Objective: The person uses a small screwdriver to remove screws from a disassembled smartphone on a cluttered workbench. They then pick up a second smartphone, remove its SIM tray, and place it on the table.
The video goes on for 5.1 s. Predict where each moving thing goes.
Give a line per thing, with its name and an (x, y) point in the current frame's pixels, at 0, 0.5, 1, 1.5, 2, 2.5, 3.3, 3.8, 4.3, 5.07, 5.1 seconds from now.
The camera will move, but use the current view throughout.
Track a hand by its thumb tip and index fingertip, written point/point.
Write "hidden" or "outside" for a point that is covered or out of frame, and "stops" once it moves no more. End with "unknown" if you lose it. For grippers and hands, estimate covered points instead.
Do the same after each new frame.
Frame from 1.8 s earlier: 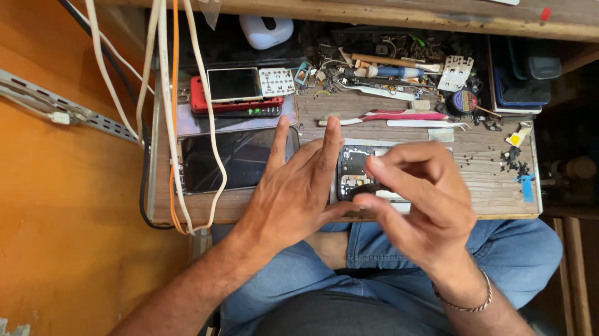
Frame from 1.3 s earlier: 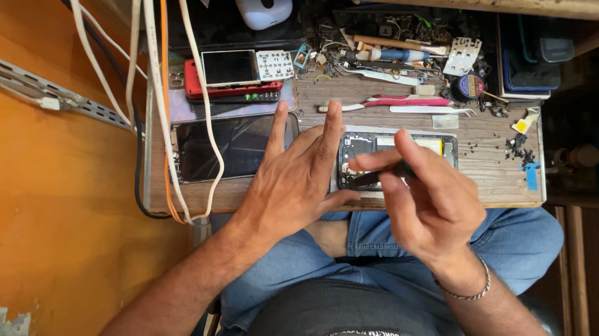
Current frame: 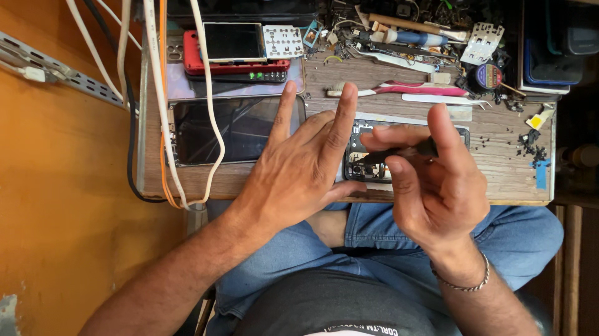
small black screwdriver: (393, 153) (382, 158) (377, 158) (380, 155) (375, 164) (400, 153) (381, 162) (388, 151) (415, 178) hidden hidden
right hand: (396, 156)/(442, 106) (387, 161)/(404, 121) (380, 164)/(378, 133) (375, 163)/(388, 111) (376, 160)/(387, 122) (386, 159)/(388, 124) (377, 170)/(390, 127) (400, 152)/(413, 122) (389, 178)/(388, 164) (378, 180)/(399, 174) (378, 181)/(399, 173)

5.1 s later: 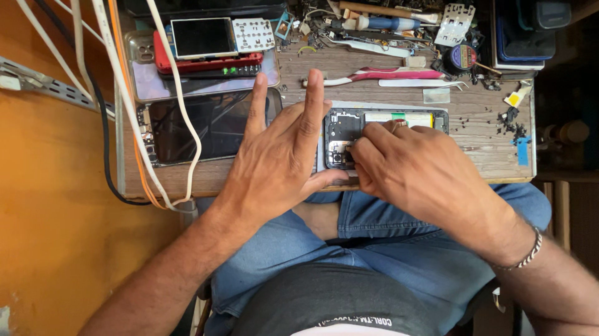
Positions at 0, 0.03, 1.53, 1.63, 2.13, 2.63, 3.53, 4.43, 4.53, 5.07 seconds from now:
left hand: (342, 186)/(312, 70) (342, 186)/(313, 70) (339, 184)/(298, 73) (341, 184)/(302, 72) (339, 183)/(318, 67) (347, 188)/(313, 67) (344, 186)/(301, 70) (343, 187)/(315, 64) (344, 188)/(315, 66) (343, 184)/(308, 67)
right hand: (360, 170)/(379, 162) (360, 170)/(379, 161) (478, 102)/(484, 97) (465, 109)/(473, 100) (345, 178)/(353, 156) (341, 183)/(350, 151) (475, 113)/(486, 108) (351, 189)/(367, 161) (353, 190)/(365, 160) (371, 165)/(380, 146)

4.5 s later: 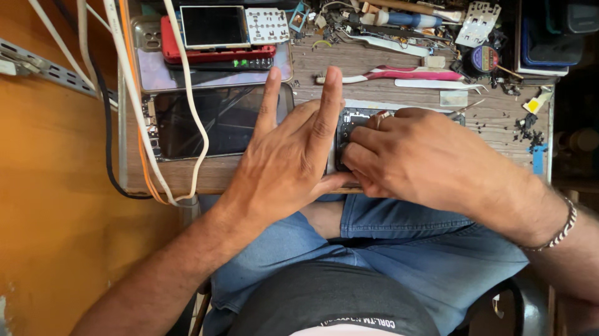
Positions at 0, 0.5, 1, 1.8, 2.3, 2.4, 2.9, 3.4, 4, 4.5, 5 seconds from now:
left hand: (353, 191)/(326, 67) (352, 187)/(319, 68) (349, 188)/(308, 73) (359, 191)/(327, 71) (357, 190)/(327, 71) (357, 190)/(327, 72) (357, 192)/(322, 73) (349, 190)/(309, 74) (354, 191)/(319, 72) (352, 192)/(321, 72) (350, 189)/(315, 72)
right hand: (362, 194)/(375, 163) (381, 168)/(390, 148) (478, 127)/(490, 120) (380, 122)/(387, 105) (376, 113)/(393, 100) (373, 117)/(391, 101) (370, 113)/(391, 98) (452, 111)/(467, 94) (427, 135)/(437, 121) (370, 154)/(377, 145) (468, 114)/(486, 114)

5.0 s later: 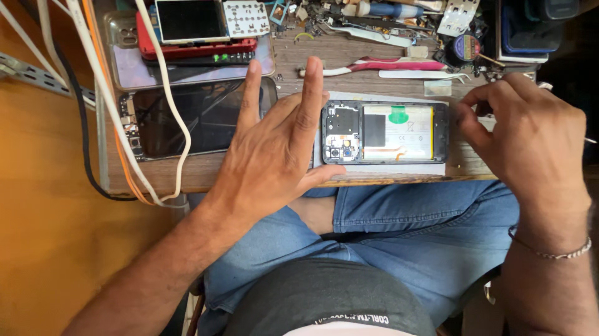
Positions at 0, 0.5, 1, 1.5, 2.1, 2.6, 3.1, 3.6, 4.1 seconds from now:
left hand: (341, 181)/(306, 57) (346, 184)/(315, 57) (344, 182)/(316, 59) (343, 181)/(308, 60) (337, 178)/(300, 60) (341, 176)/(307, 56) (342, 177)/(308, 53) (339, 178)/(302, 53) (337, 175)/(296, 50)
right hand: (457, 107)/(474, 107) (401, 111)/(412, 100) (354, 110)/(364, 97) (393, 98)/(409, 90) (482, 101)/(487, 96) (413, 107)/(418, 94) (337, 109)/(347, 95) (378, 92)/(393, 81) (461, 118)/(468, 108)

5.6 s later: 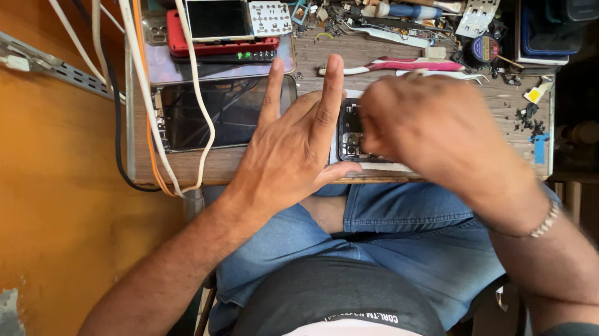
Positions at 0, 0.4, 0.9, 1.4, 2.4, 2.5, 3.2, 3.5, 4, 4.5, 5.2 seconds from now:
small black screwdriver: hidden hidden hidden hidden hidden hidden hidden (499, 93) (389, 124) (384, 128) (375, 131)
left hand: (357, 177)/(330, 53) (355, 176)/(327, 51) (355, 178)/(326, 53) (347, 174)/(334, 53) (323, 178)/(282, 83) (318, 182)/(275, 88) (329, 169)/(286, 67) (341, 173)/(297, 50) (343, 174)/(308, 55) stops
right hand: (375, 122)/(388, 111) (477, 117)/(490, 113) (475, 109)/(487, 98) (345, 160)/(363, 140) (411, 125)/(428, 113) (437, 121)/(452, 112) (473, 110)/(480, 82) (501, 93)/(529, 59) (399, 116)/(428, 73) (395, 119)/(423, 77) (371, 128)/(369, 93)

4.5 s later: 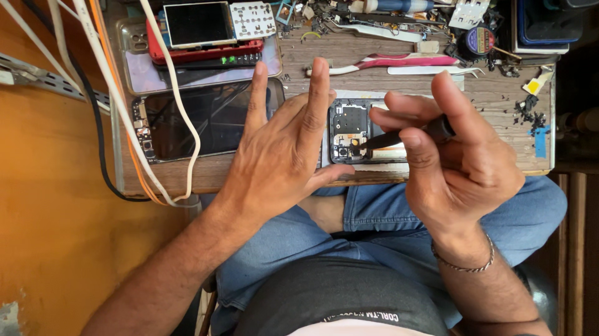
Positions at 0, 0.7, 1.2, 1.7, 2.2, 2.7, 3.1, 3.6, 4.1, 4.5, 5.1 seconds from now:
small black screwdriver: (395, 138) (385, 141) (385, 137) (374, 145) (384, 136) (412, 122) (380, 143) hidden hidden hidden hidden
left hand: (352, 182)/(315, 56) (351, 181)/(314, 60) (351, 181)/(314, 60) (351, 181)/(313, 59) (349, 182)/(312, 59) (349, 182)/(312, 61) (348, 185)/(317, 63) (349, 184)/(322, 61) (350, 187)/(322, 64) (351, 186)/(320, 63) (346, 180)/(314, 70)
right hand: (407, 128)/(440, 84) (381, 137)/(380, 101) (385, 141)/(388, 98) (370, 144)/(380, 98) (388, 139)/(400, 86) (423, 111)/(440, 77) (380, 147)/(368, 131) (348, 157)/(358, 150) (360, 134)/(366, 127) (356, 151)/(360, 140) (377, 148)/(395, 136)

